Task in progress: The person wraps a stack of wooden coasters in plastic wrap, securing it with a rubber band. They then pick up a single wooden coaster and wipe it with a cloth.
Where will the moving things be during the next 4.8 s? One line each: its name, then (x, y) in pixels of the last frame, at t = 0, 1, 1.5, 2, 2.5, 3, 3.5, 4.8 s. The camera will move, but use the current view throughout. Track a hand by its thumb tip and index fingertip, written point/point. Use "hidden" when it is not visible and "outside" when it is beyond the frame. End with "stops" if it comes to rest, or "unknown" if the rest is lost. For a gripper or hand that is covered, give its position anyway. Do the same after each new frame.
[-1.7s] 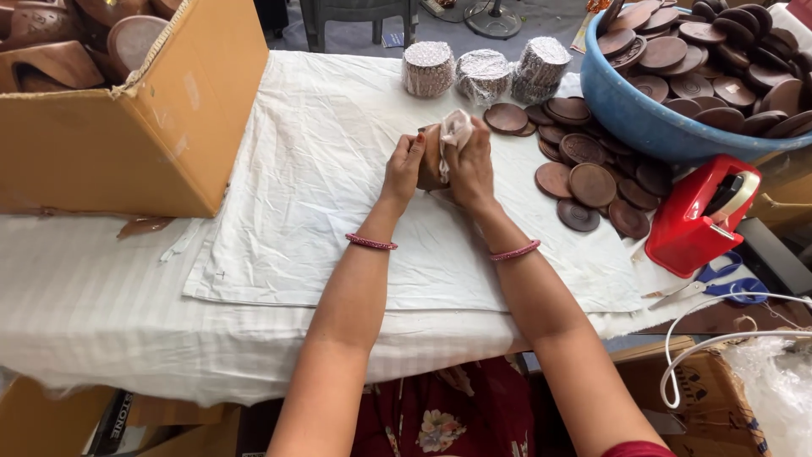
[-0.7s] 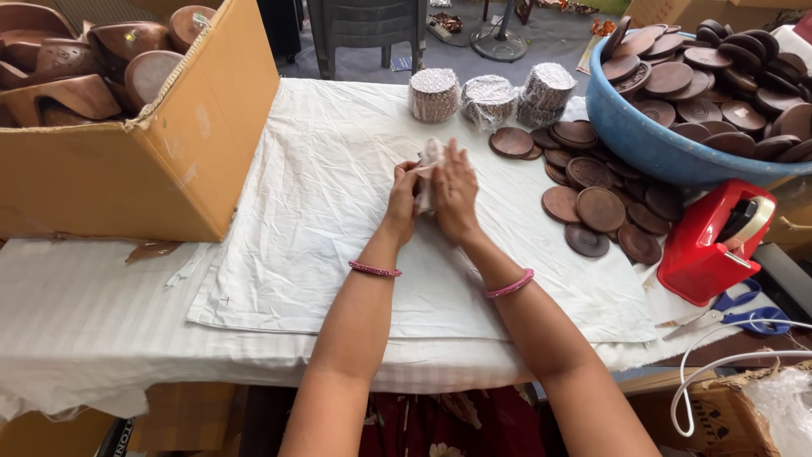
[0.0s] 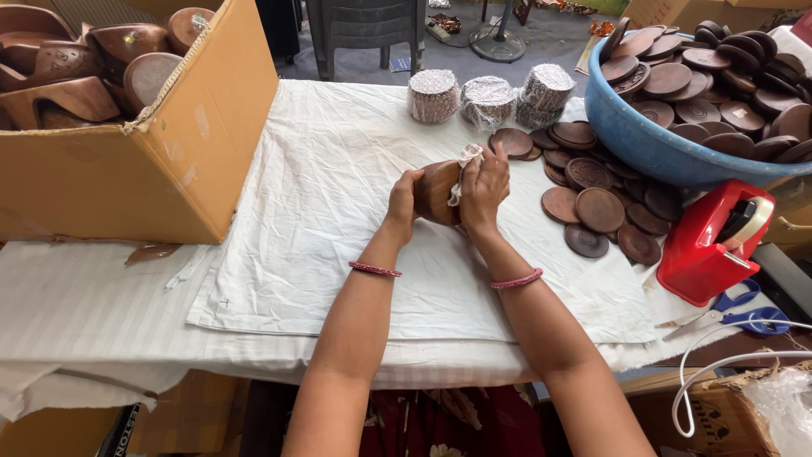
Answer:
brown wooden coaster holder: (440, 193) (418, 179) (437, 205) (442, 203) (459, 194) (451, 199) (420, 188) (408, 155)
small white wiping cloth: (466, 169) (417, 163) (443, 186) (447, 184) (472, 210) (459, 174) (420, 164) (433, 147)
left hand: (418, 169)/(439, 170) (379, 158)/(424, 156) (435, 169)/(434, 194) (465, 218)/(449, 204) (459, 215)/(449, 198) (458, 220)/(458, 190) (440, 196)/(433, 178) (370, 155)/(412, 146)
right hand: (473, 161)/(480, 145) (420, 190)/(414, 166) (445, 167)/(438, 159) (448, 168)/(442, 163) (489, 150)/(468, 170) (475, 155)/(456, 158) (426, 180)/(414, 170) (414, 188)/(423, 155)

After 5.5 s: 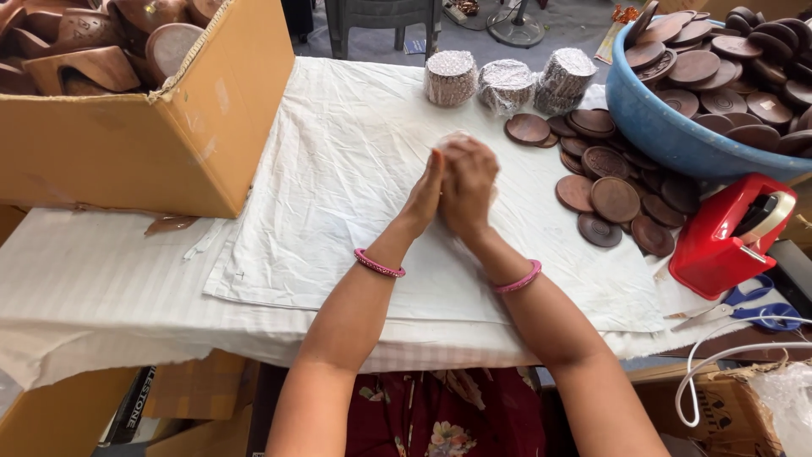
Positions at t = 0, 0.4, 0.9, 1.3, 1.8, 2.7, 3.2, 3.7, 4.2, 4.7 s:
brown wooden coaster holder: (447, 178) (447, 183) (429, 180) (444, 170) (432, 178) (431, 185) (432, 189) (447, 167) (449, 170) (439, 182)
small white wiping cloth: (457, 145) (452, 156) (463, 192) (437, 191) (453, 161) (470, 183) (471, 194) (459, 184) (474, 187) (490, 189)
left hand: (434, 156)/(451, 151) (431, 151)/(452, 157) (414, 157)/(433, 157) (409, 157)/(435, 155) (412, 152)/(430, 154) (423, 151)/(445, 155) (422, 151)/(446, 151) (423, 153)/(444, 144) (419, 154)/(443, 157) (428, 152)/(447, 152)
right hand: (442, 162)/(444, 152) (463, 151)/(452, 144) (427, 173)/(433, 140) (409, 193)/(412, 151) (456, 158)/(469, 132) (441, 157)/(441, 143) (436, 167)/(432, 140) (412, 187)/(411, 148) (424, 183)/(428, 172) (453, 162)/(454, 153)

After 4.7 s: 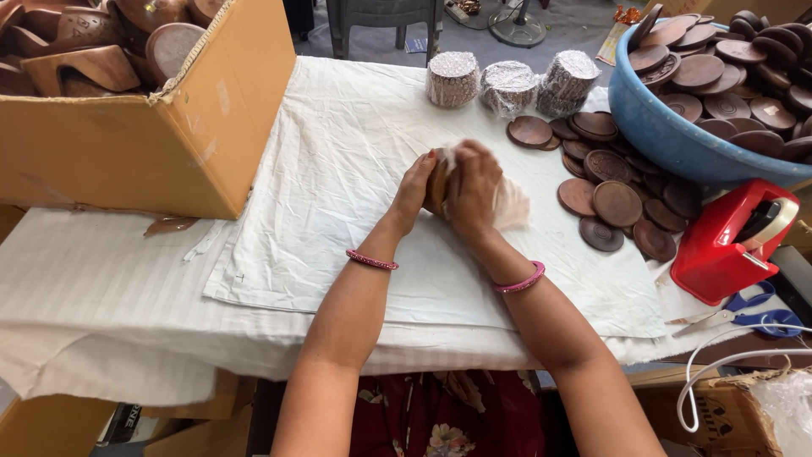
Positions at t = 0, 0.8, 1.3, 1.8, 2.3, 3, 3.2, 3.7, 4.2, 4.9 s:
brown wooden coaster holder: (440, 183) (437, 182) (451, 171) (443, 167) (442, 175) (458, 179) (445, 178) (449, 184) (456, 187) (444, 176)
small white wiping cloth: (492, 190) (480, 169) (473, 194) (470, 212) (465, 174) (474, 165) (445, 160) (465, 177) (473, 180) (463, 188)
left hand: (429, 153)/(449, 153) (451, 198)/(438, 158) (459, 199)/(443, 160) (444, 156)/(453, 147) (427, 155)/(445, 154) (462, 206)/(468, 172) (463, 210)/(463, 170) (457, 213)/(465, 178) (461, 216)/(467, 173) (459, 198)/(436, 168)
right hand: (456, 164)/(456, 155) (437, 165)/(432, 142) (484, 147)/(465, 151) (471, 155)/(456, 153) (482, 147)/(475, 139) (483, 147)/(468, 135) (446, 162)/(444, 145) (470, 149)/(463, 148) (469, 145)/(458, 156) (470, 146)/(468, 166)

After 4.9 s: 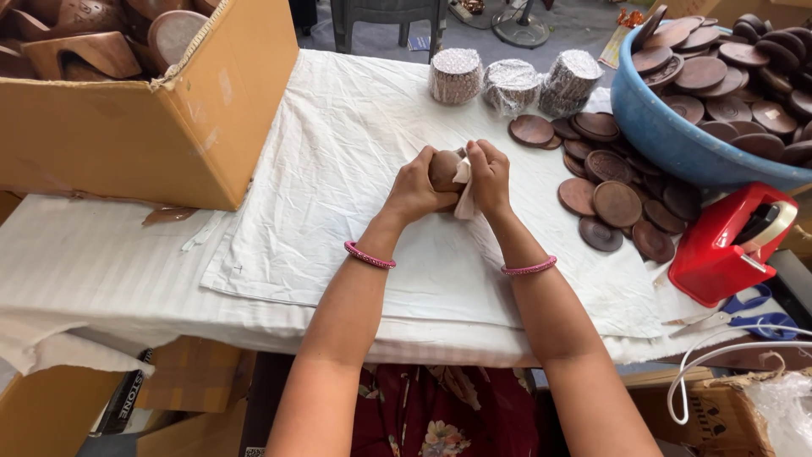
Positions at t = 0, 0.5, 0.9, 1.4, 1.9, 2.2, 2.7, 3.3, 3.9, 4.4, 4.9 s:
brown wooden coaster holder: (445, 173) (446, 185) (463, 180) (455, 191) (448, 181) (473, 185) (439, 147) (468, 172) (465, 181) (425, 168) (452, 187)
small white wiping cloth: (464, 185) (462, 190) (477, 174) (466, 183) (468, 207) (489, 186) (462, 173) (485, 142) (478, 156) (430, 139) (458, 165)
left hand: (460, 195)/(438, 165) (456, 199)/(444, 172) (461, 196)/(446, 182) (463, 198)/(459, 187) (464, 191)/(460, 185) (482, 204)/(470, 193) (417, 146)/(452, 138) (454, 165)/(479, 178) (468, 183)/(473, 192) (386, 148)/(421, 167) (465, 211)/(464, 201)
right hand: (472, 144)/(470, 164) (456, 156)/(464, 166) (496, 146)/(481, 143) (479, 146)/(453, 146) (458, 157)/(449, 142) (490, 140)/(457, 149) (461, 166)/(479, 131) (514, 137)/(517, 107) (512, 143)/(495, 131) (421, 171)/(421, 142) (465, 165)/(454, 150)

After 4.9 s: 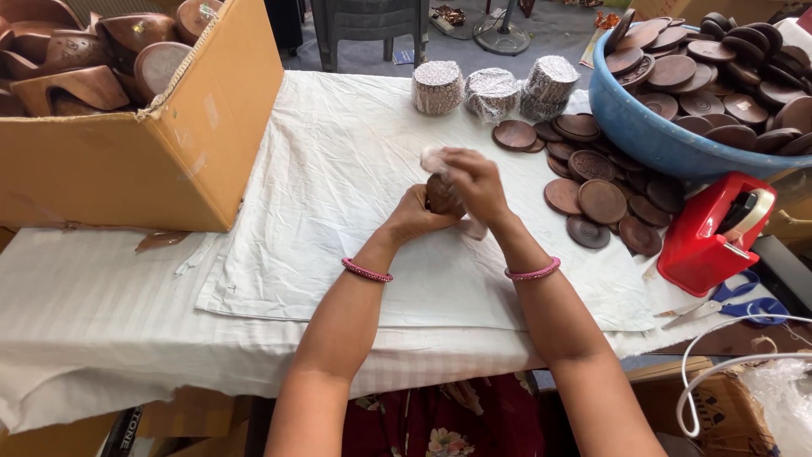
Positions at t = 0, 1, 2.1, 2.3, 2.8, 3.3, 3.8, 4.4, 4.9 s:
brown wooden coaster holder: (443, 194) (437, 192) (424, 197) (435, 202) (457, 192) (436, 188) (450, 186) (431, 188) (450, 187)
small white wiping cloth: (447, 173) (443, 179) (481, 195) (443, 181) (471, 200) (444, 168) (473, 214) (426, 162) (465, 195)
left hand: (457, 217)/(456, 207) (452, 215)/(445, 208) (448, 202)/(438, 173) (446, 212)/(439, 200) (452, 216)/(446, 208) (451, 205)/(440, 194) (446, 210)/(438, 208) (438, 197)/(430, 200) (449, 207)/(443, 201)
right hand: (454, 171)/(442, 158) (440, 164)/(433, 163) (406, 191)/(401, 183) (426, 161)/(420, 162) (465, 152)/(454, 171) (427, 168)/(445, 148) (469, 154)/(457, 180) (423, 180)/(423, 159) (471, 155)/(455, 159)

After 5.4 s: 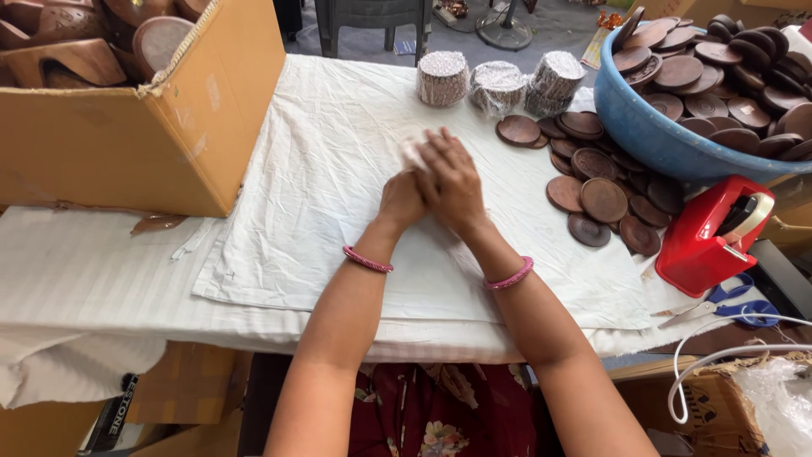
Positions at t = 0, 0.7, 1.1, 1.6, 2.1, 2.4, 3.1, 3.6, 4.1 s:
brown wooden coaster holder: (428, 180) (438, 175) (416, 157) (435, 169) (436, 181) (444, 180) (395, 148) (412, 173) (407, 160)
small white wiping cloth: (421, 157) (457, 188) (422, 181) (446, 154) (449, 200) (458, 203) (433, 154) (431, 169) (442, 160)
left hand: (439, 186)/(433, 167) (440, 197)/(438, 188) (422, 165)/(426, 159) (437, 167)/(452, 169) (448, 201)/(442, 187) (452, 202)/(441, 197) (410, 154)/(405, 155) (442, 182)/(432, 164) (390, 146)/(403, 141)
right hand: (418, 167)/(418, 143) (452, 152)/(450, 135) (437, 184)/(423, 173) (455, 150)/(458, 120) (427, 169)/(422, 154) (452, 143)/(443, 136) (434, 170)/(446, 150) (436, 180)/(435, 169) (446, 163)/(438, 148)

